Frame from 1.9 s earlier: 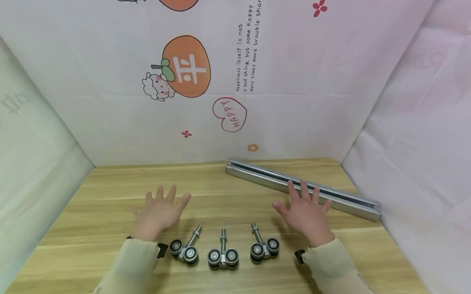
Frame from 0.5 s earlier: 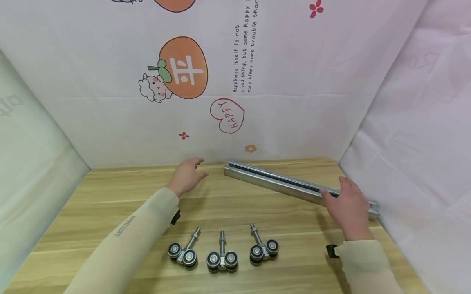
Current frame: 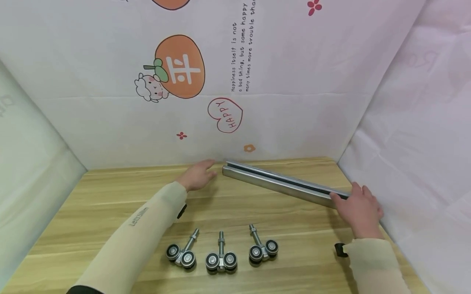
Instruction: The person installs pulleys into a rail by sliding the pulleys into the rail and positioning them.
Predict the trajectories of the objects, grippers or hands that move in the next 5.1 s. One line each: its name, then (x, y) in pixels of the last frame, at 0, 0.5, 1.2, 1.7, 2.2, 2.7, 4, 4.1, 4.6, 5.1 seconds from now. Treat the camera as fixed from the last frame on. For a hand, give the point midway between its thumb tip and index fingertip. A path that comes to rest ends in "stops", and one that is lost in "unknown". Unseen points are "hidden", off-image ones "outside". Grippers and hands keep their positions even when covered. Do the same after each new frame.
silver metal channel rail: (295, 187) (295, 187) (295, 187) (297, 188) (297, 188) (296, 188) (276, 184) (273, 184) (267, 186) (261, 185)
left hand: (221, 166) (228, 170) (234, 173) (234, 174) (234, 173) (232, 174) (213, 175) (212, 174) (211, 174) (205, 176)
right hand: (348, 187) (348, 194) (351, 199) (350, 199) (359, 202) (356, 203) (335, 196) (333, 196) (333, 193) (328, 190)

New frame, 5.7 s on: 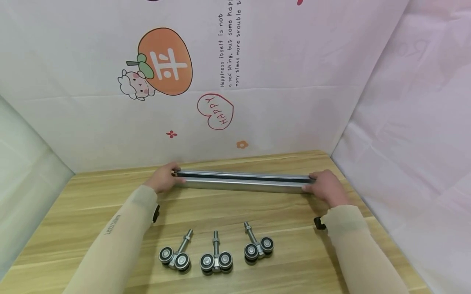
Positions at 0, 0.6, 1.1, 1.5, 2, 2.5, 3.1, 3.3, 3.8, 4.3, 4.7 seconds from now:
silver metal channel rail: (245, 181) (235, 183) (227, 185) (221, 187) (218, 189) (215, 191) stops
left hand: (188, 175) (179, 179) (171, 184) (165, 187) (161, 191) (155, 194) (151, 198) stops
right hand: (311, 182) (304, 181) (297, 179) (292, 180) (289, 181) (285, 182) stops

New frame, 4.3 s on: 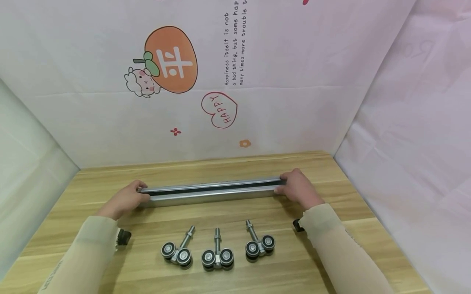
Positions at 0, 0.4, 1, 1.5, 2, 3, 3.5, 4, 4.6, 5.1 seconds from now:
right hand: (283, 183) (283, 182) (261, 205) (256, 222) (252, 225) (254, 225) (254, 225) (255, 225) (255, 221) (258, 210)

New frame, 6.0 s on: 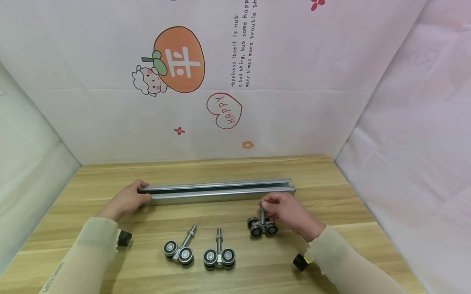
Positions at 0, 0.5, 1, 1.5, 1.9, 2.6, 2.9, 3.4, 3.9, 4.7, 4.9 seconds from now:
four-wheel metal pulley with bolt: (263, 225) (263, 224) (263, 223) (266, 223) (273, 219) (283, 212) (287, 209) (292, 204) (296, 202) (302, 196) (304, 195)
right hand: (265, 205) (269, 211) (269, 212) (273, 212) (281, 208) (292, 198) (296, 195) (301, 191) (306, 187) (313, 182) (315, 181)

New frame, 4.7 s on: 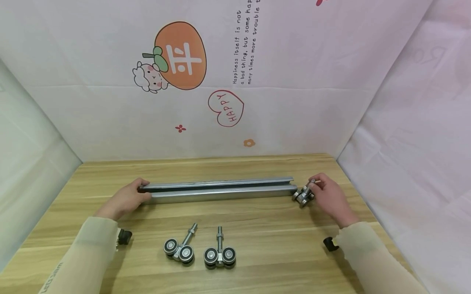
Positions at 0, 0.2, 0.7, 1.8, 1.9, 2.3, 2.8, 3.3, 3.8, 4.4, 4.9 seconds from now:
four-wheel metal pulley with bolt: (304, 195) (306, 194) (310, 191) (304, 186) (303, 186) (299, 185) (295, 183) (290, 183) (287, 183) (276, 183) (265, 183)
right hand: (315, 181) (317, 180) (321, 177) (315, 173) (314, 173) (308, 174) (303, 174) (298, 174) (294, 175) (282, 176) (271, 177)

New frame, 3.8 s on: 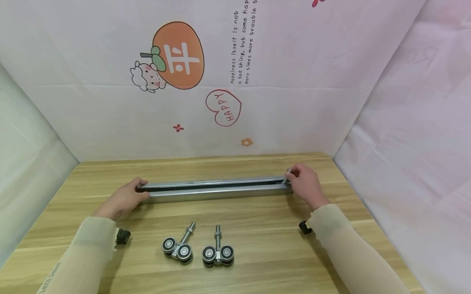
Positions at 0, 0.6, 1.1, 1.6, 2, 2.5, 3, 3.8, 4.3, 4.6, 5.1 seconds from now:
four-wheel metal pulley with bolt: (284, 181) (273, 182) (263, 182) (253, 183) (246, 183) (238, 183) (230, 182) (216, 182) (205, 182) (202, 182) (196, 183)
right hand: (291, 173) (279, 174) (269, 175) (258, 176) (251, 177) (242, 177) (234, 178) (220, 178) (209, 179) (207, 180) (202, 180)

